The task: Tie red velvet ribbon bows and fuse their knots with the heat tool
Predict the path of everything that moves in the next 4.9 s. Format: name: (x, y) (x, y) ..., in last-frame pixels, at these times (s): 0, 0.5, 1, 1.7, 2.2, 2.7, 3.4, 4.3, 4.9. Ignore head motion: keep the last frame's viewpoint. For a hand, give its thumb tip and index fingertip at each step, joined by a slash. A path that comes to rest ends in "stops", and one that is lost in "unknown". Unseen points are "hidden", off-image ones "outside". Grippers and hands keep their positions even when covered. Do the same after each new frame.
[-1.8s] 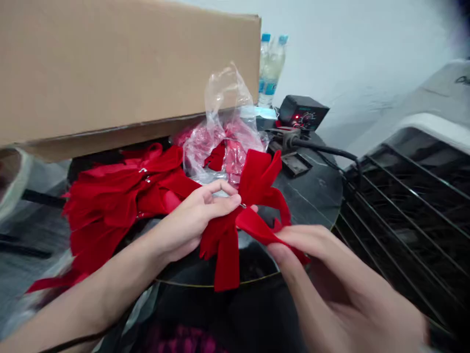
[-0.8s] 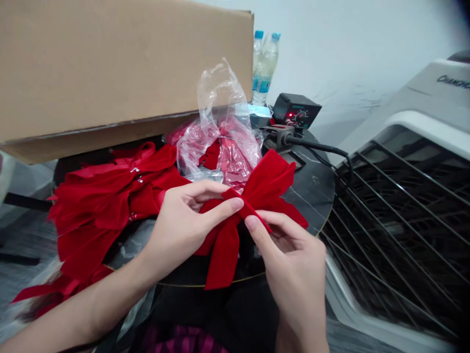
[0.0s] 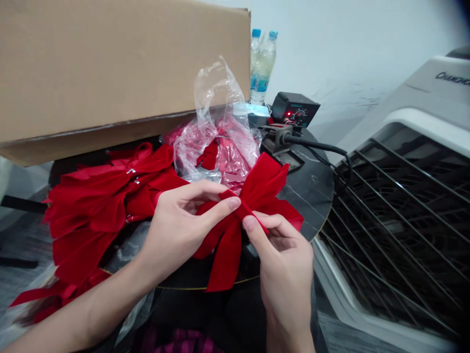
red velvet ribbon bow: (241, 209) (241, 208) (241, 208) (244, 213) (247, 212) (256, 208) (247, 233) (238, 222) (234, 235)
small red velvet strip: (243, 208) (243, 206) (241, 206) (245, 215) (247, 216) (251, 218) hidden hidden hidden
left hand: (240, 201)/(232, 198) (240, 199)/(232, 196) (239, 202)/(230, 195) (238, 204)/(225, 197) (244, 219)/(243, 216) (246, 230)/(233, 202) (253, 237)/(244, 229) (243, 232)/(224, 222) (237, 240)/(228, 233)
right hand: (245, 216)/(247, 222) (246, 217)/(250, 226) (246, 220)/(251, 230) (250, 223)/(260, 232) (252, 220)/(264, 228) (260, 225)/(268, 227) (299, 267)/(272, 266) (277, 250)/(254, 242) (257, 238)/(241, 232)

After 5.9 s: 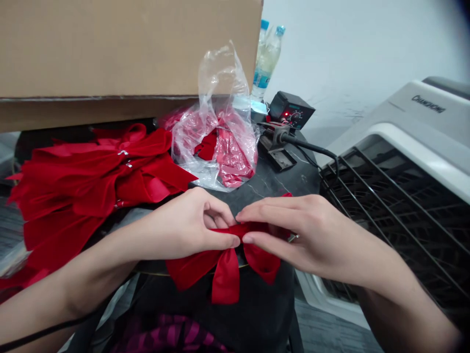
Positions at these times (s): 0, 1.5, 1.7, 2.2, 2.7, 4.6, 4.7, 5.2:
red velvet ribbon bow: (236, 241) (235, 199) (232, 195) (234, 195) (231, 191) (237, 202) (237, 202) (244, 203)
left hand: (241, 249)/(238, 244) (238, 201)/(235, 196) (236, 197)/(231, 194) (244, 196)/(232, 192) (239, 191)/(234, 191) (246, 203)/(234, 179) (244, 202)/(230, 178) (244, 205)/(246, 202)
right hand: (250, 238)/(239, 232) (240, 217)/(236, 217) (238, 213)/(236, 214) (240, 214)/(234, 213) (232, 234)/(232, 222) (254, 254)/(244, 256) (245, 233)/(235, 234) (246, 207)/(239, 214)

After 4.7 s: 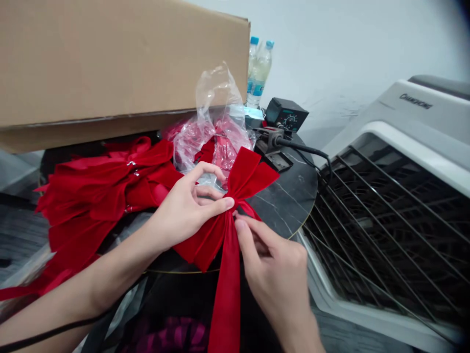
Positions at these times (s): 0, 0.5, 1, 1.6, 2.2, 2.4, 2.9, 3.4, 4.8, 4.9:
red velvet ribbon bow: (232, 203) (239, 204) (238, 201) (233, 199) (222, 193) (221, 192) (216, 190) stops
black soldering iron heat tool: (289, 143) (289, 143) (289, 143) (297, 142) (318, 182) (310, 182) (292, 215) (282, 214) (279, 219) (278, 219)
left hand: (238, 202)/(226, 181) (238, 205)/(241, 202) (237, 203)/(239, 199) (231, 201)/(234, 197) (224, 192)/(226, 187) (222, 191)/(225, 184) (217, 188)/(221, 181) (217, 190)/(222, 183) (212, 192)/(223, 183) (212, 192)/(222, 184)
right hand: (240, 231)/(232, 233) (241, 207)/(235, 214) (288, 164)/(297, 169) (285, 142)/(290, 138) (333, 183)/(326, 183) (312, 185)/(314, 181) (274, 205)/(282, 204) (261, 208)/(270, 203) (264, 212)/(270, 209) (261, 211)/(267, 208)

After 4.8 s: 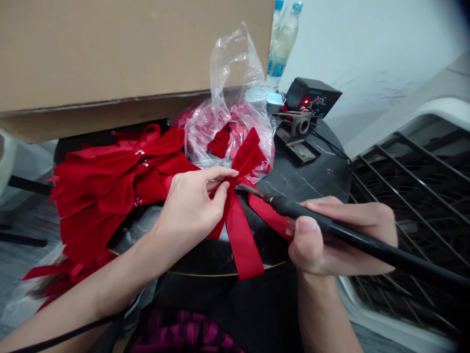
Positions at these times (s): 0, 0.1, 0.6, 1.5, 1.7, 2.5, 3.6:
black soldering iron heat tool: (322, 224) (320, 224) (317, 223) (312, 223) (311, 223) (425, 177) (322, 122)
left hand: (228, 185)/(240, 175) (227, 185)/(239, 176) (228, 184)/(241, 175) (229, 184)/(240, 174) (229, 184)/(240, 175) (234, 180)/(239, 169) (237, 178)/(240, 167)
right hand: (297, 212)/(306, 209) (292, 211)/(301, 208) (283, 213)/(295, 208) (277, 212)/(289, 208) (276, 212)/(291, 207) (422, 174)/(437, 180) (307, 129)/(312, 123)

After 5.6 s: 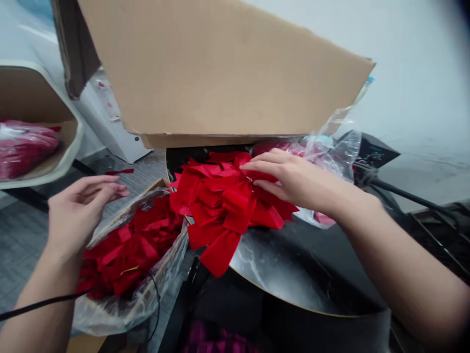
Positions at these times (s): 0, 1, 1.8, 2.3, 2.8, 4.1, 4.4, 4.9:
red velvet ribbon bow: (244, 192) hidden (336, 237) (349, 243) stops
small red velvet strip: hidden hidden (310, 179) (302, 185) (317, 189) (393, 213) (415, 235) (414, 243)
left hand: (121, 188)/(120, 182) (364, 175)/(316, 125) (315, 223)/(320, 205) (304, 195)/(304, 190) (306, 188)/(313, 186) (404, 226)/(394, 181) (411, 233)/(406, 226) (409, 243)/(418, 233)

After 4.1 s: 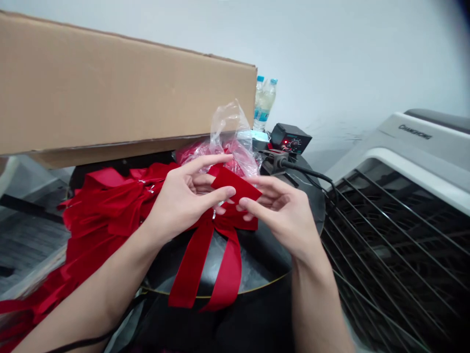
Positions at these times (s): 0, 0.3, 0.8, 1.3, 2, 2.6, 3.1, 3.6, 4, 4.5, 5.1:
red velvet ribbon bow: (215, 220) (215, 220) (215, 220) (215, 220) (215, 220) (215, 220) (215, 220) (215, 221) (228, 223) (225, 223) (230, 237)
small red velvet strip: (235, 186) (245, 201) (248, 208) (249, 209) (248, 215) (236, 203) (236, 217) (252, 243) (360, 232) (271, 252) (274, 245)
left hand: (239, 195)/(235, 160) (233, 200)/(234, 195) (242, 209)/(246, 199) (242, 210)/(247, 201) (242, 212)/(251, 204) (234, 209)/(233, 208) (228, 216)/(219, 231) (212, 219)/(214, 219) (226, 229)/(228, 228) (229, 233)/(238, 225) (234, 263)/(247, 247)
right hand: (243, 201)/(246, 180) (256, 211)/(253, 202) (251, 214)/(260, 199) (255, 213)/(258, 200) (252, 220)/(245, 216) (241, 205)/(238, 210) (240, 222)/(241, 228) (264, 249)/(261, 257) (347, 251)/(341, 260) (274, 261)/(276, 283) (283, 250)/(289, 266)

